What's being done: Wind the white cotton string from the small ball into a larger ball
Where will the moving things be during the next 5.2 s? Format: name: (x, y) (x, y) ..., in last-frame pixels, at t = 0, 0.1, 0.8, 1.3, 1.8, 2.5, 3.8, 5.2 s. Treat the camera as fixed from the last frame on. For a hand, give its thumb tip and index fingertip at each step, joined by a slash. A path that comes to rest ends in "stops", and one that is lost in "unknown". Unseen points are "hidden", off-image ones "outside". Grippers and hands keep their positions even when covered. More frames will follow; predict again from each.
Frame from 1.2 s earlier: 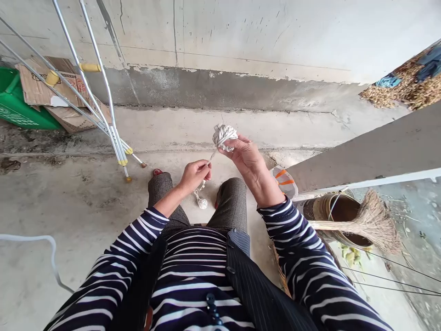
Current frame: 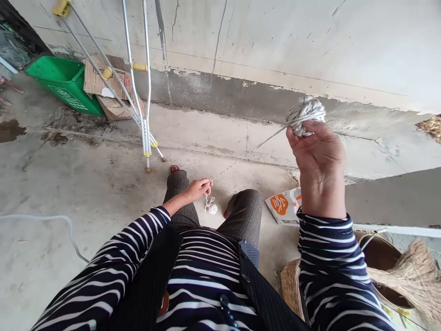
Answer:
larger white string ball: (307, 117) (307, 116) (246, 143) (272, 133) (277, 117) (241, 146) (237, 145) (291, 106)
left hand: (212, 185)/(211, 188) (208, 186)/(210, 189) (242, 155)/(245, 159) (220, 188)/(224, 194) (207, 182)/(209, 178) (230, 178)/(225, 188) (233, 158)/(232, 146) (216, 171)/(214, 177)
right hand: (302, 123)/(310, 124) (303, 125)/(311, 125) (241, 150)/(244, 140) (265, 140)/(273, 131) (268, 127)/(275, 111) (238, 154)/(241, 140) (234, 151)/(241, 140) (288, 111)/(294, 105)

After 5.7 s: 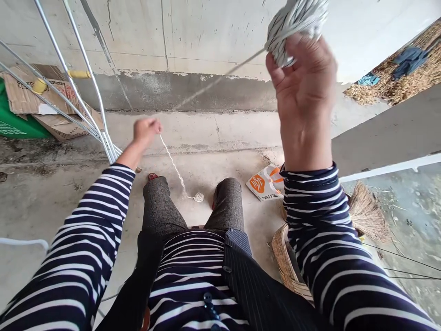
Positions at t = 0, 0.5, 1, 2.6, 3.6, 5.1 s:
larger white string ball: (296, 28) (247, 84) (205, 153) (202, 157) (192, 186) (308, 63)
left hand: (158, 120)/(161, 125) (179, 143)/(180, 142) (209, 163)/(209, 170) (209, 165)/(207, 165) (189, 175)/(190, 178) (185, 134)/(189, 143)
right hand: (289, 43)/(302, 32) (238, 100)/(244, 80) (205, 160)/(208, 151) (203, 164)/(205, 154) (195, 194)/(192, 180) (292, 91)/(303, 70)

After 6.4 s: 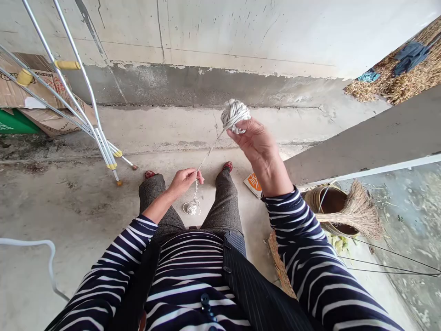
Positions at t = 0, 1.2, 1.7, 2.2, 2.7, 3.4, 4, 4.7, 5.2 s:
larger white string ball: (236, 116) (206, 111) (213, 120) (238, 98) (200, 120) (210, 129) (194, 176) (210, 159) (203, 179)
left hand: (200, 172)/(201, 181) (204, 145)/(205, 141) (204, 160)/(204, 167) (193, 186)/(194, 193) (207, 140)/(205, 135) (199, 178)/(198, 185) (190, 162)/(191, 169) (202, 184)/(199, 192) (194, 182)/(191, 189)
right hand: (234, 125)/(240, 120) (204, 120)/(208, 106) (211, 125)/(217, 114) (235, 105)/(243, 94) (197, 129)/(205, 114) (209, 134)/(211, 122) (197, 185)/(196, 172) (206, 168)/(214, 155) (205, 187)/(200, 175)

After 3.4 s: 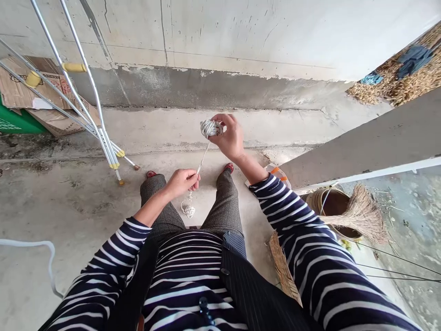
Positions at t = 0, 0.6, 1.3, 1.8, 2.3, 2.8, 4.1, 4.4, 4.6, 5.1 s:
larger white string ball: (211, 129) (195, 175) (210, 158) (204, 179) (200, 184) (208, 154) (257, 108) (261, 91) (304, 56) (242, 104)
left hand: (200, 177)/(199, 183) (191, 161)/(192, 168) (202, 183)/(200, 191) (195, 181)/(192, 188) (198, 176)/(198, 180) (199, 181)/(199, 181) (199, 180)/(201, 172) (209, 177)/(211, 173) (198, 185)/(199, 180) (195, 182)/(196, 177)
right hand: (209, 134)/(212, 122) (198, 184)/(197, 171) (207, 167)/(215, 154) (205, 187)/(201, 174) (201, 191)/(202, 179) (205, 163)/(212, 149) (252, 122)/(260, 106) (251, 114)/(257, 96) (287, 84)/(302, 65) (238, 120)/(244, 103)

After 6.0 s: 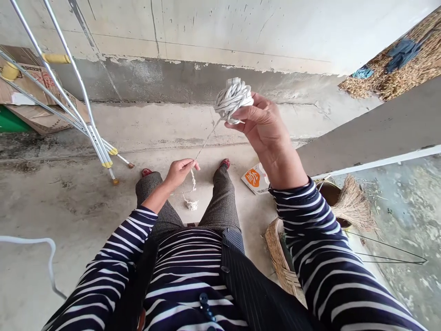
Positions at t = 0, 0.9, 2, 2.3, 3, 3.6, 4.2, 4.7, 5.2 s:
larger white string ball: (234, 100) (219, 112) (277, 68) (285, 63) (225, 107) (212, 150) (228, 165) (243, 158) (259, 149)
left hand: (196, 162)/(199, 170) (209, 148)/(210, 160) (187, 177)/(189, 183) (187, 182)/(188, 183) (185, 175)/(188, 167) (207, 166)/(210, 174) (190, 191)/(191, 200) (187, 188)/(189, 192) (187, 191)/(188, 198)
right hand: (230, 110)/(237, 101) (213, 122)/(221, 108) (271, 82)/(286, 71) (275, 81)/(289, 73) (222, 122)/(228, 102) (210, 158)/(216, 146) (228, 172)/(229, 161) (243, 167)/(244, 154) (259, 158)/(260, 145)

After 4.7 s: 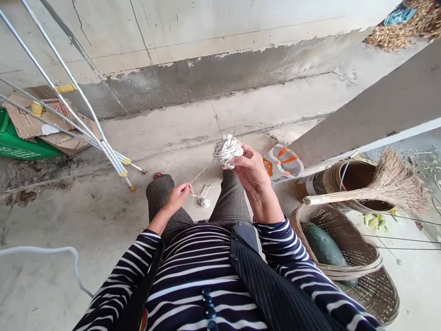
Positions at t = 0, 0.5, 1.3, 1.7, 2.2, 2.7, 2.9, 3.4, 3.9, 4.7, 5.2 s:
larger white string ball: (228, 151) (235, 140) (200, 146) (199, 139) (202, 135) (207, 151) (204, 169) (198, 170) (209, 135) (245, 36) outside
small white string ball: (205, 202) (205, 202) (205, 202) (205, 202) (205, 202) (205, 202) (205, 202) (205, 202) (205, 202) (216, 192) hidden
left hand: (189, 187)/(192, 191) (191, 190)/(193, 196) (204, 156)/(203, 163) (198, 162)/(201, 172) (196, 164)/(199, 172) (194, 174)/(191, 185) (192, 166)/(190, 176) (197, 166)/(198, 171) (197, 170)/(199, 178) (189, 171)/(191, 175) (104, 154)/(118, 178)
right hand: (228, 160)/(230, 146) (235, 150)/(238, 135) (198, 156)/(206, 141) (197, 147)/(204, 133) (200, 143)/(209, 131) (211, 157)/(205, 147) (210, 175)/(201, 165) (200, 182)/(196, 159) (205, 147)/(210, 127) (232, 62)/(249, 17) (272, 3)/outside

